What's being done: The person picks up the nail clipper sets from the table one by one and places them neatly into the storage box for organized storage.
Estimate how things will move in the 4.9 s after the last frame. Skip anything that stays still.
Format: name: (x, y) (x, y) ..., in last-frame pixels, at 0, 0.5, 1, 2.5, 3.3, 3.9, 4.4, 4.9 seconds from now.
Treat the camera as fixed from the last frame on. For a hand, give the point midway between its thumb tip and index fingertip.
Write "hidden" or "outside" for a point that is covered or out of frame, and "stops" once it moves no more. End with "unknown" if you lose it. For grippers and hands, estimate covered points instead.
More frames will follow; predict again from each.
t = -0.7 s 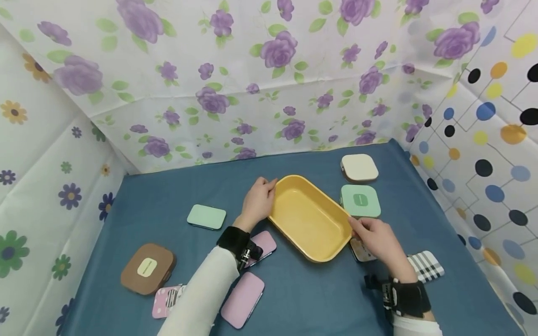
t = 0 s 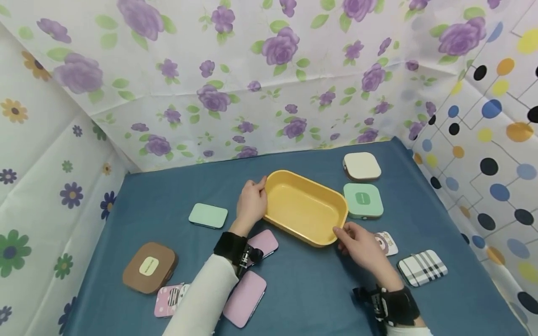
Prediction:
yellow plastic storage box: (304, 208) (297, 201) (293, 198) (288, 198) stops
left hand: (263, 181) (255, 185) (250, 189) (244, 195) stops
right hand: (331, 230) (331, 210) (329, 196) (324, 190) (363, 158) (358, 160) stops

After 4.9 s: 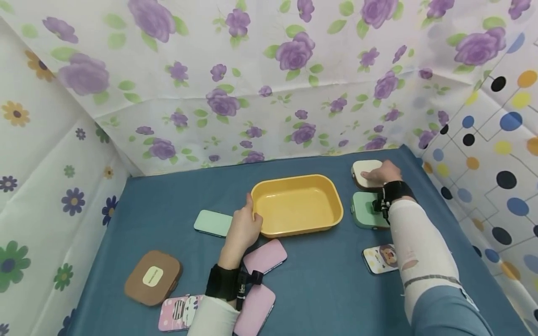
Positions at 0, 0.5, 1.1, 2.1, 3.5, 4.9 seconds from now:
cream square nail clipper case: (369, 173) (369, 173) (370, 174) (372, 175) (326, 196) (286, 197)
right hand: (369, 168) (370, 168) (371, 169) (373, 167) (332, 180) (290, 184)

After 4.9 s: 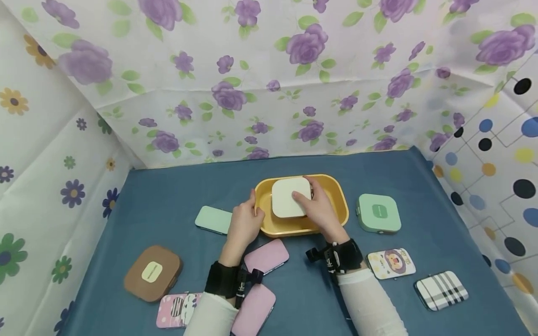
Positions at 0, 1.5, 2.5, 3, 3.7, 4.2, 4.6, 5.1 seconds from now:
cream square nail clipper case: (292, 197) (285, 202) (282, 204) (282, 205) (280, 207) stops
right hand: (296, 183) (289, 189) (287, 193) (286, 195) (284, 197) (283, 198) (285, 195) (318, 184)

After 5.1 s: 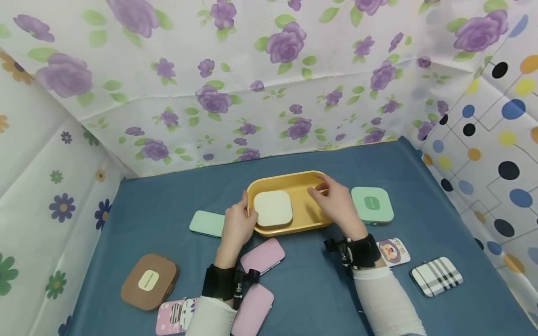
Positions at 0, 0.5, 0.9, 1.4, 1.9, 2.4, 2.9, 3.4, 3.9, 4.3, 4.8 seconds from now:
left hand: (247, 198) (247, 198) (247, 198) (246, 199) (176, 220) (140, 256) (146, 264) (148, 266) (149, 266) (146, 262) (139, 261)
right hand: (308, 181) (328, 194) (326, 195) (326, 199) stops

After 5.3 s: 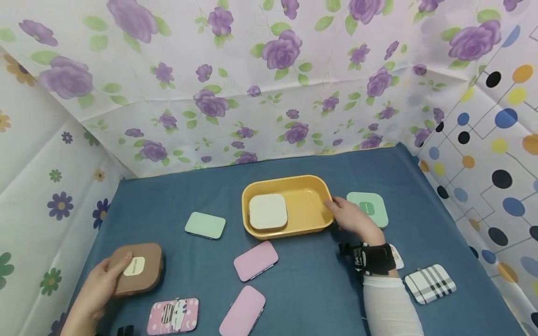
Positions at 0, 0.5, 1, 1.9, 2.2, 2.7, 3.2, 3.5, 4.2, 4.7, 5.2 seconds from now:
brown square nail clipper case: (135, 268) (139, 253) (173, 235) (242, 212) (253, 207) (266, 205) (280, 201) (288, 202) (302, 204) (306, 206) (308, 206)
left hand: (123, 251) (123, 239) (156, 224) (225, 202) (236, 197) (248, 195) (262, 190) (270, 190) (286, 193) (290, 193) (293, 195)

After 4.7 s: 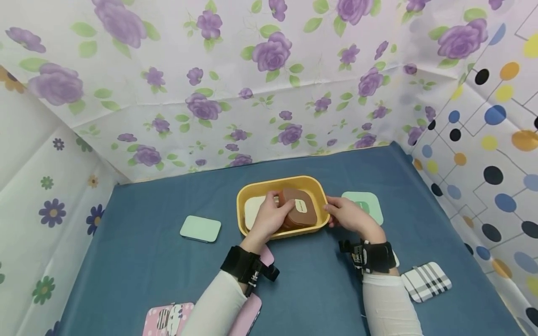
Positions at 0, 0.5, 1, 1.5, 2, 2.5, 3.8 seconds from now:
left hand: (285, 195) (287, 196) (291, 197) (292, 200) (294, 208) (293, 205) (288, 212)

